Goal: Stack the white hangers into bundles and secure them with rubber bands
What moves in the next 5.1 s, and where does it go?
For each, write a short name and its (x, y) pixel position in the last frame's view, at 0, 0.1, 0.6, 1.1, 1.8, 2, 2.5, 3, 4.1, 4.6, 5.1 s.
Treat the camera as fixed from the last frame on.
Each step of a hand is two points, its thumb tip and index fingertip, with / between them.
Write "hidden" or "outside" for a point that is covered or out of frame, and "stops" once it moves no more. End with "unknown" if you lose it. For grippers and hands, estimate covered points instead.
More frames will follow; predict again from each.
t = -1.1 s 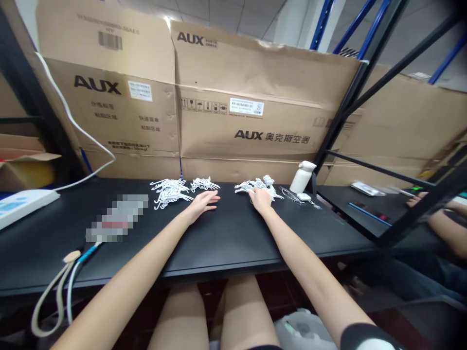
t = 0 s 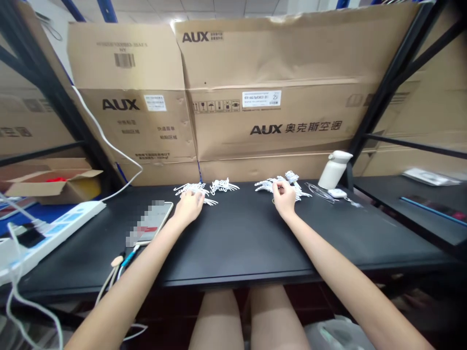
stack of white hangers: hidden hidden (219, 204) (237, 195) (221, 196) (208, 190) (213, 194) (220, 202) (224, 204) (224, 207) (224, 215)
small white hanger: hidden hidden hidden hidden hidden hidden (220, 204) (234, 187) (227, 205) hidden hidden
right hand: (274, 183)/(273, 188) (270, 185)/(269, 190) (223, 202)/(224, 203) (242, 197)/(243, 200) (229, 199)/(226, 200) (232, 195)/(230, 195) (232, 203)/(232, 205) (245, 190)/(249, 194) (241, 201)/(243, 205) (240, 201)/(240, 206) (219, 202)/(218, 203)

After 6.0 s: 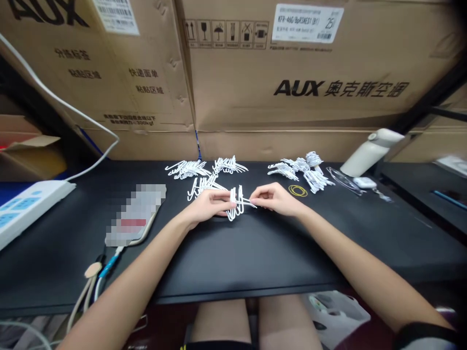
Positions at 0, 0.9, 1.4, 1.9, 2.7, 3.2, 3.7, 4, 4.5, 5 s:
stack of white hangers: (235, 204) (233, 206) (230, 204) (222, 195) (226, 199) (233, 203) stops
small white hanger: hidden hidden hidden (222, 185) (246, 182) (233, 201) hidden hidden hidden hidden
left hand: (239, 206)/(240, 200) (241, 193)/(239, 188) (231, 188)/(233, 196) (221, 182)/(222, 179) (228, 184)/(231, 187) (237, 190)/(237, 184) (237, 189)/(239, 192) stops
right hand: (250, 202)/(251, 205) (240, 211)/(241, 211) (229, 184)/(225, 182) (226, 186)/(227, 190) (255, 189)/(257, 192) (242, 204)/(243, 207) (240, 209)/(241, 211) stops

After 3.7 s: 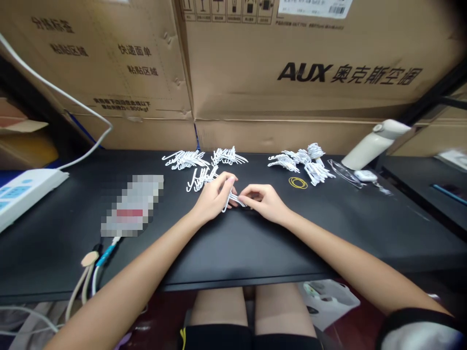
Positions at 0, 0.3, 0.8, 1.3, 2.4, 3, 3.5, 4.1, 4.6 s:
stack of white hangers: (230, 196) (230, 195) (231, 196) (231, 196) (223, 200) (215, 192) (220, 194) (223, 195) (225, 198)
small white hanger: hidden hidden hidden hidden (214, 177) (237, 180) (235, 180) (227, 193) hidden
left hand: (236, 179)/(238, 183) (233, 176)/(236, 182) (236, 177)/(235, 183) (236, 177)/(236, 181) (227, 176)/(228, 188) (218, 173)/(224, 174) (223, 172)/(226, 184) (229, 173)/(227, 180) (234, 178)/(233, 184)
right hand: (239, 199)/(240, 202) (239, 198)/(240, 200) (242, 195)/(237, 202) (241, 198)/(239, 203) (228, 180)/(227, 180) (244, 182)/(247, 185) (244, 186)/(247, 188) (236, 197)/(238, 199) (234, 200)/(234, 202)

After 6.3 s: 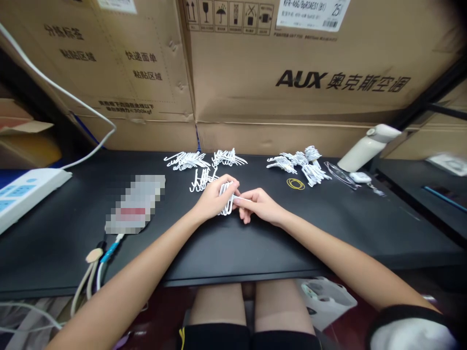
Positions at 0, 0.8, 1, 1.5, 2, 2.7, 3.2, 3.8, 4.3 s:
stack of white hangers: (228, 198) (230, 193) (229, 196) (238, 184) (231, 192) (234, 189) (235, 192) (233, 195) (231, 193)
left hand: (240, 184)/(239, 189) (240, 182)/(242, 184) (239, 178)/(244, 183) (233, 173)/(242, 182) (225, 171)/(239, 184) (244, 202)/(247, 191) (244, 196)/(248, 195) (245, 193)/(246, 196) (242, 191)/(238, 200)
right hand: (234, 200)/(233, 212) (239, 196)/(237, 209) (237, 200)/(236, 212) (244, 187)/(243, 198) (239, 197)/(235, 204) (241, 194)/(246, 208) (241, 197)/(244, 211) (240, 200)/(243, 211) (243, 189)/(243, 196)

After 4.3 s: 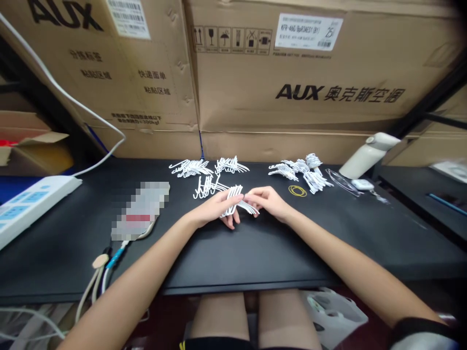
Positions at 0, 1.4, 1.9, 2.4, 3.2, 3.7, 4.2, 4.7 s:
small white hanger: hidden (250, 181) (248, 187) (240, 191) hidden hidden hidden hidden
small white hanger: hidden hidden hidden hidden (215, 186) (222, 185) (247, 179) (240, 190)
left hand: (246, 198)/(241, 206) (246, 196)/(243, 206) (242, 189)/(238, 198) (242, 189)/(241, 195) (245, 195)/(238, 207) (244, 193)/(240, 210) (241, 188)/(236, 205) (243, 189)/(239, 204)
right hand: (246, 196)/(246, 203) (258, 188)/(262, 190) (261, 195)/(261, 195) (252, 200)/(254, 200) (230, 185)/(230, 187) (238, 187)/(235, 188) (262, 186)/(263, 188) (254, 197)/(256, 199)

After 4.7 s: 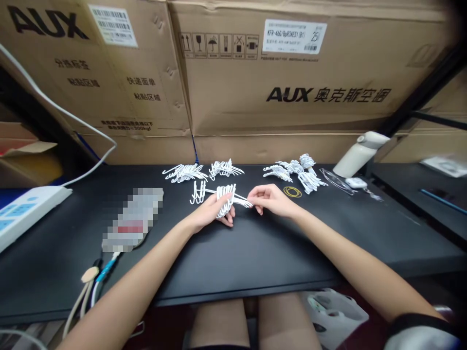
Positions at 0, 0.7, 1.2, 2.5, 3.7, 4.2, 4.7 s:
stack of white hangers: (226, 200) (228, 202) (231, 205) (230, 205) (229, 205) (228, 207) (232, 211)
left hand: (236, 193)/(233, 208) (238, 199)/(236, 207) (242, 202)/(241, 210) (239, 196)/(245, 208) (242, 199)/(241, 209) (239, 194)/(240, 206) (242, 201)/(239, 209)
right hand: (247, 201)/(250, 203) (244, 202)/(246, 209) (241, 207)/(243, 217) (242, 203)/(244, 214) (237, 212)/(239, 216) (237, 209)/(239, 218) (236, 220)/(239, 222)

